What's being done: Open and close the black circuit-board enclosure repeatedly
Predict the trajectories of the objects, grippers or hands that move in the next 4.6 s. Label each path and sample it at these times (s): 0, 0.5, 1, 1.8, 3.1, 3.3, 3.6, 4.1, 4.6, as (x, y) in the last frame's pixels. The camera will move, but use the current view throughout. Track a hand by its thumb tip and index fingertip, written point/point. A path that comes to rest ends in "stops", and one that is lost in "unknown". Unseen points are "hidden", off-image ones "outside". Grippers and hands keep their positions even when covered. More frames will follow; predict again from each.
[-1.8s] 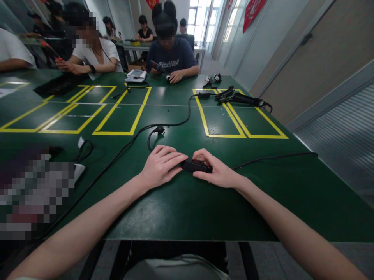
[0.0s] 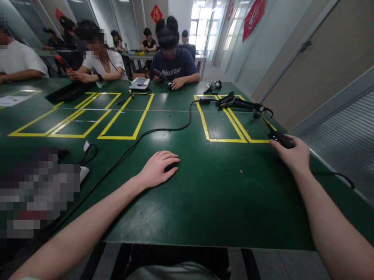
green circuit board with black power cord: hidden (267, 145) (266, 145) hidden (199, 182) (201, 176) (209, 172) (203, 183) (199, 177)
black enclosure top cover: (282, 139) (278, 141) (275, 141) hidden (186, 171) (188, 170) (191, 170) (191, 163) (187, 155)
black enclosure bottom shell: hidden hidden hidden hidden (200, 196) (188, 177) stops
left hand: (177, 168)/(180, 163) (177, 169)/(180, 165) (176, 169)/(179, 166) (177, 169)/(180, 166) (189, 187)/(190, 178) (189, 187)/(185, 178) (189, 184)/(186, 172) (191, 191)/(190, 162) (189, 193)/(192, 165)
right hand: (270, 141)/(281, 137) (274, 141)/(274, 145) (274, 143)/(276, 146) unknown

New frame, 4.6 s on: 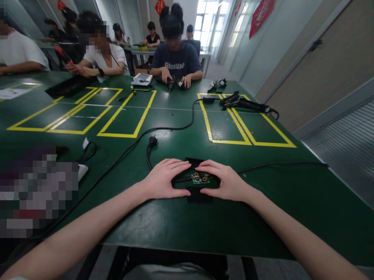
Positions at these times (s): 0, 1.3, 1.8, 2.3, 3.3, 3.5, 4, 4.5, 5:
green circuit board with black power cord: (200, 179) (190, 172) (186, 166) (190, 163) (189, 178) (188, 176) (188, 172) stops
black enclosure bottom shell: (199, 196) (199, 196) (199, 196) (199, 196) (199, 196) (199, 196) (188, 176) stops
left hand: (190, 195)/(193, 166) (177, 175)/(182, 174) (174, 166)/(179, 166) (174, 164)/(179, 163) (174, 176)/(179, 176) (174, 175)/(179, 174) (177, 171)/(178, 172) (176, 166)/(176, 168) (175, 166)/(180, 159)
right hand: (202, 187)/(195, 172) (193, 176)/(188, 168) (196, 169)/(190, 160) (204, 163)/(201, 164) (199, 173)/(202, 179) (199, 173)/(201, 177) (199, 169)/(199, 174) (199, 165)/(198, 169) (198, 166)/(196, 164)

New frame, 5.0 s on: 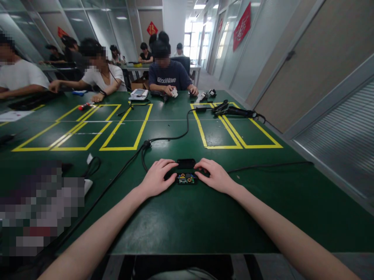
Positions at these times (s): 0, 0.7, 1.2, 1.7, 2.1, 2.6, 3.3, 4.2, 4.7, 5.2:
black enclosure top cover: (186, 163) (188, 169) (187, 170) (186, 174) (186, 180) (186, 180) (188, 181) (189, 183) stops
left hand: (175, 174)/(179, 167) (178, 185)/(182, 164) (177, 185)/(181, 162) (177, 185)/(179, 171) (178, 185)/(181, 175) (178, 185)/(182, 176) (181, 186)/(186, 173) (185, 186)/(186, 176) (184, 187)/(189, 176) (183, 187)/(192, 172)
right hand: (196, 172)/(194, 171) (194, 169)/(188, 166) (196, 168)/(189, 163) (192, 174)/(186, 172) (191, 184)/(184, 176) (193, 185)/(185, 177) (191, 186)/(185, 178) (190, 186)/(187, 179) stops

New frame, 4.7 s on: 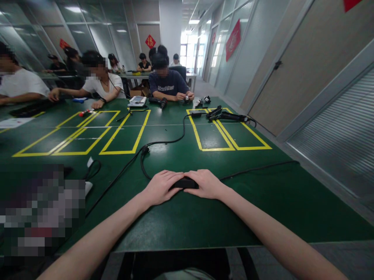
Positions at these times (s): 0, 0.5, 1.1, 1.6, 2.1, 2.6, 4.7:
black enclosure top cover: (185, 182) (185, 183) (185, 182) (184, 181) (183, 179) (184, 173) (253, 146)
left hand: (181, 188)/(185, 177) (180, 188)/(188, 173) (181, 189)/(187, 176) (182, 189)/(187, 173) (181, 181)/(184, 173) (180, 179)/(181, 167) (181, 190)/(186, 181)
right hand: (184, 189)/(182, 178) (184, 188)/(183, 179) (185, 188)/(183, 179) (185, 186)/(182, 176) (190, 186)/(180, 176) (192, 178)/(184, 165) (257, 144)/(256, 144)

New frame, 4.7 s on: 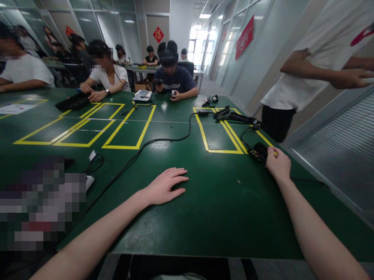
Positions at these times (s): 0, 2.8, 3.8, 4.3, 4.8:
green circuit board with black power cord: hidden (249, 153) (197, 223) (199, 195) (208, 167)
black enclosure top cover: (261, 150) hidden (171, 160) (167, 161) (153, 155)
black enclosure bottom shell: hidden (242, 149) (187, 200) (192, 193) (192, 193)
left hand: (184, 191)/(190, 181) (184, 191)/(189, 181) (173, 167)/(172, 164) (170, 168)/(165, 165) (154, 152)/(148, 157)
right hand: (267, 149)/(264, 149) (246, 157)/(248, 153) (204, 227)/(189, 222) (202, 199)/(192, 194) (205, 172)/(203, 163)

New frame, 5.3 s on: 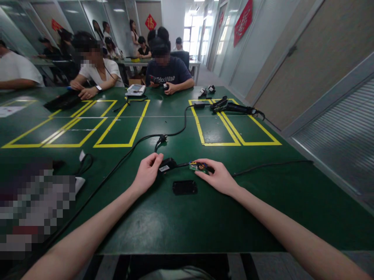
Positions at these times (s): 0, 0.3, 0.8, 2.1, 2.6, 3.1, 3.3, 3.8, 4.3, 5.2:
green circuit board with black power cord: (198, 166) (192, 180) (191, 183) (193, 198) (190, 174) (189, 173) (185, 173) (182, 168) stops
black enclosure top cover: (167, 165) (166, 162) (181, 171) (177, 163) stops
left hand: (165, 153)/(159, 166) (169, 159)/(162, 165) (179, 178)/(183, 178) (175, 166)/(180, 167) (180, 186)/(183, 167) (180, 184)/(181, 163) (175, 174)/(175, 165) (173, 168)/(171, 169) (172, 167)/(173, 167) (170, 167)/(170, 169)
right hand: (195, 172)/(193, 164) (191, 185)/(185, 176) (190, 188)/(184, 177) (192, 202)/(184, 196) (192, 176)/(189, 164) (197, 170)/(192, 171) (193, 171)/(187, 170) (186, 188)/(181, 162) (187, 178)/(183, 157) (202, 168)/(202, 170)

